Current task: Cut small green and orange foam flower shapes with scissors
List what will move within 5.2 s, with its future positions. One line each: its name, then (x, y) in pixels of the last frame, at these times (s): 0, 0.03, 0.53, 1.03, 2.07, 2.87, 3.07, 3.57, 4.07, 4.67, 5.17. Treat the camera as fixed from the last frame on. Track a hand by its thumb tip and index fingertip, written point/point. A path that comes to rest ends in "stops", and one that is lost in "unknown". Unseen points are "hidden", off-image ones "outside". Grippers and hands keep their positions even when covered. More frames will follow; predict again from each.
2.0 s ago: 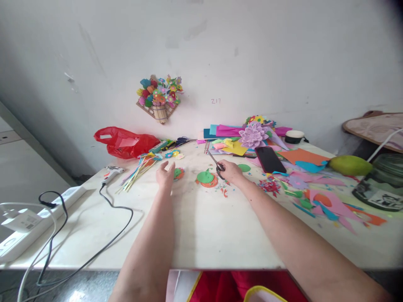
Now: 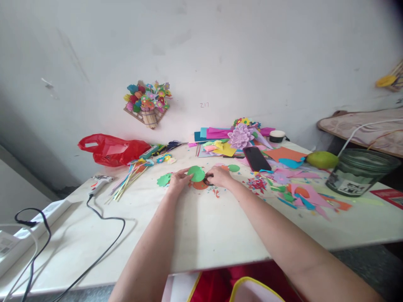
green foam circle: hidden hidden (198, 174) (203, 184) stops
orange foam flower: (224, 167) (224, 167) (224, 167) (224, 167) (224, 167) (224, 167) (224, 167) (224, 169) (226, 158) (212, 163) (209, 169)
right hand: (207, 179)/(206, 179) (207, 178)/(206, 179) (203, 171)/(201, 172) (204, 174)/(201, 174) (203, 170)/(203, 174) (229, 162)/(227, 160) (225, 166)/(223, 163) (221, 171)/(222, 171) (225, 159)/(223, 158) (214, 163)/(211, 163) (209, 166)/(210, 165)

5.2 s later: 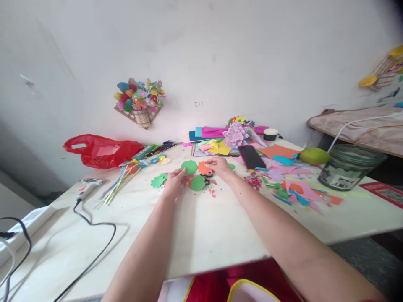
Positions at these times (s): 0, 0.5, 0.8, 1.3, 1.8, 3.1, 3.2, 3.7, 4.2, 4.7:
green foam circle: (189, 168) (189, 168) (193, 170) stops
orange foam flower: (204, 168) (205, 163) (201, 168) (199, 172) (199, 172) stops
left hand: (188, 169)/(189, 170) (188, 169)/(185, 171) (192, 172)/(191, 174) (195, 175)/(197, 175) (196, 175)/(198, 175) (199, 176)/(198, 175) (199, 176)/(197, 175) (199, 176)/(197, 176) stops
right hand: (204, 165)/(205, 164) (205, 160)/(206, 160) (201, 163)/(202, 162) (198, 168)/(201, 167) (199, 169)/(198, 167) (198, 170)/(196, 165) (198, 170)/(195, 165) (198, 170)/(195, 165) (198, 169)/(200, 170) (197, 169)/(199, 170)

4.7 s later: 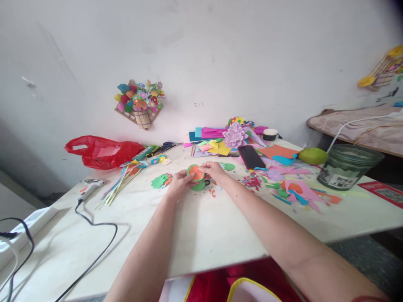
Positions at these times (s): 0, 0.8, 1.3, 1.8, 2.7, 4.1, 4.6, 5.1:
black-handled scissors: (207, 180) (207, 180) (207, 180) (207, 180) (207, 180) (203, 181) (206, 171) (206, 172)
left hand: (197, 174)/(196, 175) (194, 177)/(190, 179) (184, 167)/(189, 176) (195, 177)/(192, 180) stops
right hand: (197, 169)/(199, 170) (198, 175)/(199, 176) (199, 175)/(201, 177) (199, 177)/(201, 179) (209, 170)/(206, 172) (206, 182)/(204, 177) (214, 176)/(209, 169) (201, 174)/(202, 171)

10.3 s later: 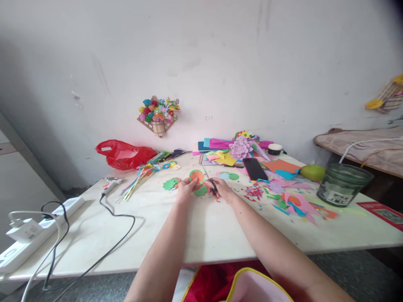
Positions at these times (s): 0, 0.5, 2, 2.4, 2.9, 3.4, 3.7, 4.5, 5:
green foam circle: (196, 178) (195, 178) (197, 178) (197, 179) (196, 179) (196, 179) (196, 179) (204, 186) (197, 179)
orange foam flower: (197, 178) (195, 179) (197, 178) (197, 179) (197, 179) (197, 179) (197, 179) (204, 186) (197, 179)
left hand: (199, 179)/(198, 180) (197, 179)/(197, 179) (199, 179)/(197, 179) (200, 179)/(197, 180) (200, 179)/(197, 180) (200, 179)/(197, 179) (200, 179)/(198, 179) (206, 188)/(206, 187) (199, 179)/(198, 179)

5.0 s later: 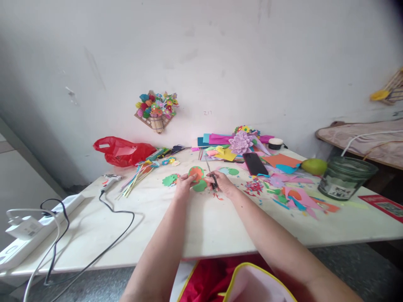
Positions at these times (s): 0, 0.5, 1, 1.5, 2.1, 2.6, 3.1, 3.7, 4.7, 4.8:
black-handled scissors: (211, 175) (205, 180) stops
right hand: (206, 178)/(207, 177) (202, 180)/(204, 186) (200, 181)/(201, 186) (200, 181)/(202, 187) (199, 181)/(202, 186) (199, 182)/(202, 186) stops

